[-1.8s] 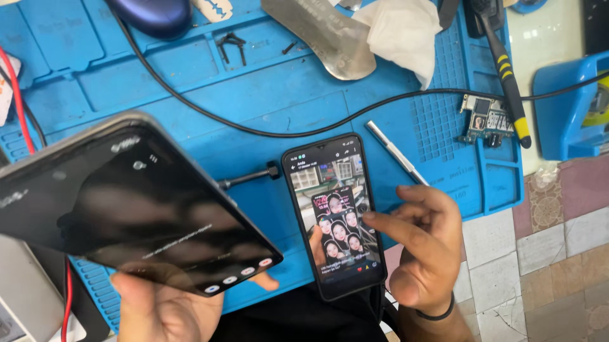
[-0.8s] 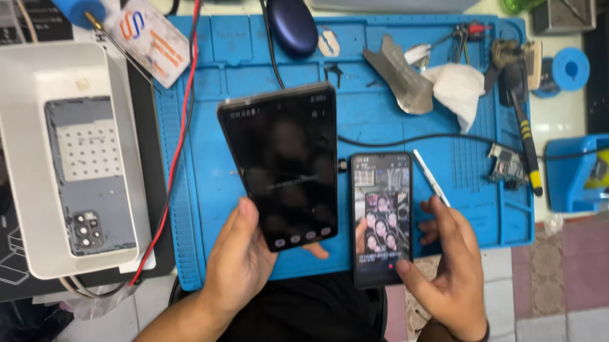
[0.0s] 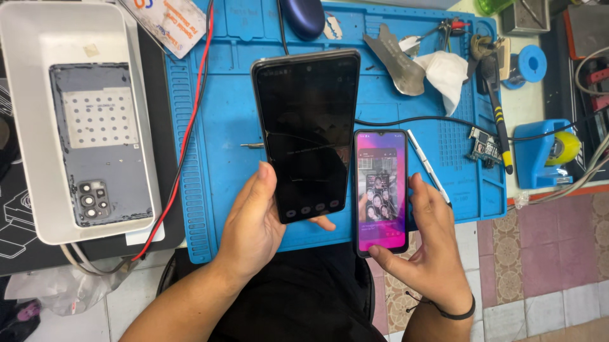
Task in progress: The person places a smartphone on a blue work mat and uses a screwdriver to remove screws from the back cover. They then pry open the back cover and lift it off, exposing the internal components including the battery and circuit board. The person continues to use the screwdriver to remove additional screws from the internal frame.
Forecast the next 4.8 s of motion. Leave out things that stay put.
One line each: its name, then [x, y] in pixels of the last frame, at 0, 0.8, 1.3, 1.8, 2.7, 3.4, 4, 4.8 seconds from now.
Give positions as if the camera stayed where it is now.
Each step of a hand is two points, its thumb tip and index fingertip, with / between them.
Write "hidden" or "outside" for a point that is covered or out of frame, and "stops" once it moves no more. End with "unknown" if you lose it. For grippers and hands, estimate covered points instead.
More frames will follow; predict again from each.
backless Samsung phone with cracked screen: [307, 136] [302, 136] [307, 141] [175, 197] [316, 136] [327, 184] [318, 194] [320, 192]
black smartphone: [382, 193] [375, 188] [372, 176] [205, 57] [39, 63] stops
silver precision screwdriver: [253, 145] [253, 145] [253, 145] [253, 145] [253, 145] [253, 145] [253, 145] [307, 157]
black plastic motherboard cover: hidden hidden hidden hidden [312, 87] [292, 170] [286, 197] [286, 197]
left hand: [263, 162]/[319, 167] [256, 161]/[313, 161] [252, 171]/[311, 168] [89, 240]/[209, 195] [268, 279]/[294, 202] [273, 221]/[236, 168] [290, 236]/[268, 155] [290, 232]/[241, 139]
right hand: [372, 251]/[418, 177] [380, 193]/[416, 142] [347, 201]/[407, 137] [235, 153]/outside [284, 205]/[273, 113] [338, 200]/[315, 176] [321, 206]/[313, 162] [338, 153]/[343, 148]

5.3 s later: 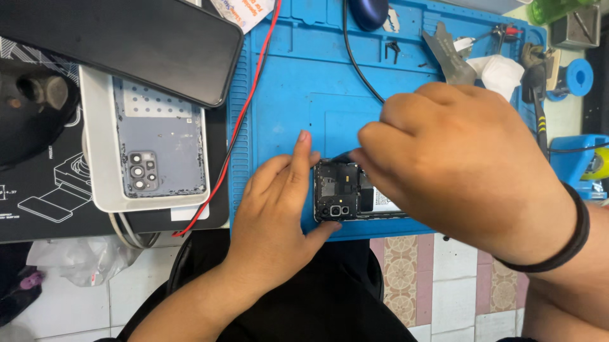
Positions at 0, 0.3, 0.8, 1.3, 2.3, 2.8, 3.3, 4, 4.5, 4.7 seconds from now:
backless Samsung phone with cracked screen: [366, 192] [354, 197] [348, 199] [370, 193] stops
silver precision screwdriver: [343, 158] [346, 157] [351, 156] [356, 155] [383, 163] [404, 153] [399, 158] [400, 158] [399, 214] [396, 214]
left hand: [333, 228]/[303, 134] [334, 229]/[295, 134] [333, 229]/[296, 133] [333, 229]/[303, 137] [334, 229]/[306, 138] [338, 233]/[309, 145] [345, 230]/[318, 150] stops
right hand: [363, 158]/[393, 154] [371, 162]/[345, 137] [351, 173]/[335, 140] [379, 171]/[380, 155] [397, 171]/[409, 158] [428, 165]/[431, 146] [419, 148]/[418, 153] [419, 154]/[412, 148] [416, 221]/[418, 205] [414, 224]/[418, 209]

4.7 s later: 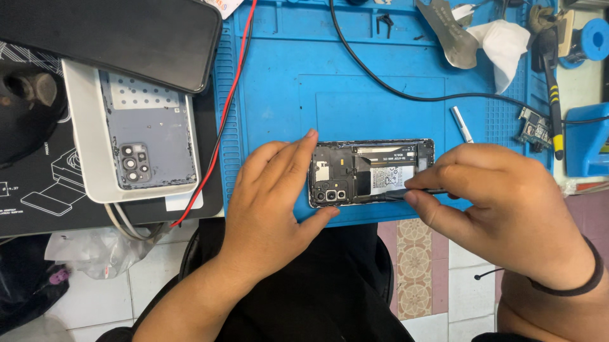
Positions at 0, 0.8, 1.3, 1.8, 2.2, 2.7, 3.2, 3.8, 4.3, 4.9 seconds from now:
silver precision screwdriver: [393, 195] [359, 200] [374, 199] [389, 199] [400, 189] [404, 193] [406, 192] [401, 186] [401, 151] [377, 115]
left hand: [333, 213]/[312, 134] [334, 213]/[313, 132] [332, 213]/[313, 133] [331, 214]/[320, 146] [333, 219]/[326, 158] [333, 218]/[326, 160] [336, 221]/[329, 173] [344, 211]/[339, 182] [293, 175]/[290, 161] [183, 134]/[162, 117]
right hand: [412, 204]/[416, 188] [418, 231]/[393, 208] [414, 226]/[372, 188] [421, 221]/[413, 205] [420, 195]/[425, 181] [418, 201]/[425, 185] [417, 199]/[425, 184] [420, 189]/[423, 175] [414, 147]/[420, 139] [392, 116]/[398, 108]

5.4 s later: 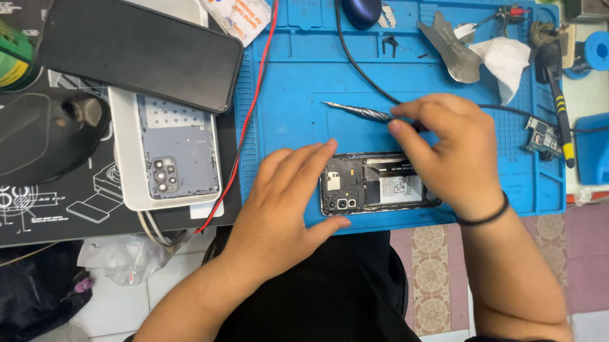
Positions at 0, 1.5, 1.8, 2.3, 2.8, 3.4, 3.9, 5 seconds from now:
left hand: [344, 226]/[331, 143] [345, 223]/[326, 149] [344, 225]/[328, 151] [345, 224]/[329, 153] [345, 223]/[330, 154] [345, 224]/[330, 155] [342, 221]/[329, 158] [345, 221]/[332, 152]
right hand: [395, 127]/[397, 114] [364, 198]/[376, 203] [364, 198]/[375, 205] [366, 194]/[375, 203] [365, 195]/[376, 201] [369, 197]/[378, 205] [353, 208]/[370, 211] [378, 212]/[373, 203]

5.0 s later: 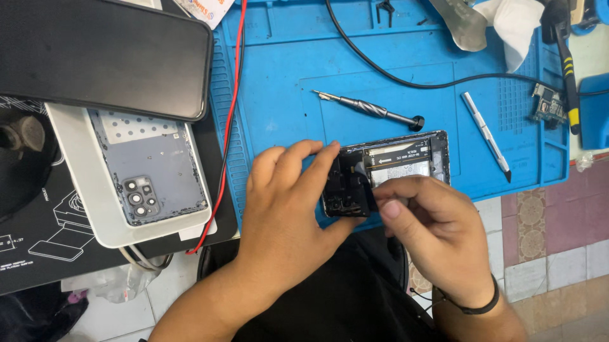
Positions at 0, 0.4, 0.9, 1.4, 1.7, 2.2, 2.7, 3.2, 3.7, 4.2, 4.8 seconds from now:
backless Samsung phone with cracked screen: [385, 171] [384, 173] [385, 174] [387, 174] [387, 177] [368, 150] [359, 205] [360, 188] [349, 174] [355, 175] [376, 194]
black plastic motherboard cover: [345, 190] [331, 195] [184, 214] [188, 180] stops
left hand: [354, 219]/[334, 148] [344, 226]/[323, 152] [223, 262]/[145, 186] [215, 220]/[109, 138] [301, 283]/[231, 193] [311, 183]/[375, 159] [294, 226]/[386, 212] [308, 209]/[394, 185] [293, 187]/[385, 169] [304, 190]/[391, 168] [339, 206]/[386, 194]
right hand: [388, 206]/[381, 196] [380, 204]/[393, 146] [391, 216]/[398, 161] [393, 217]/[378, 141] [390, 211]/[371, 142] [338, 200]/[421, 118] [421, 204]/[418, 174] [417, 189]/[411, 153] [408, 227]/[408, 161] [405, 229]/[411, 165] [419, 209]/[463, 122]

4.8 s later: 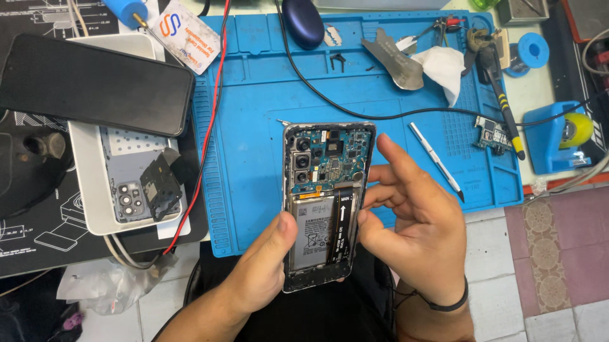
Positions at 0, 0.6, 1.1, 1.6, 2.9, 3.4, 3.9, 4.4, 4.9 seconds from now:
backless Samsung phone with cracked screen: [324, 204] [330, 221] [327, 217] [323, 202] [317, 183] [316, 183] [313, 182] [303, 175] [301, 196]
left hand: [285, 211]/[338, 207] [290, 225]/[346, 221] [281, 213]/[344, 216] [276, 200]/[343, 200] [273, 181]/[340, 177] [270, 181]/[339, 176] [267, 181]/[338, 179] [312, 229]/[324, 177] [308, 276]/[286, 210]
right hand: [357, 216]/[384, 140] [374, 200]/[379, 176] [374, 188]/[372, 168] [365, 193]/[366, 164] [357, 178]/[351, 140] [356, 188]/[349, 141] [351, 187]/[347, 140] [315, 248]/[332, 155] [338, 232]/[300, 166]

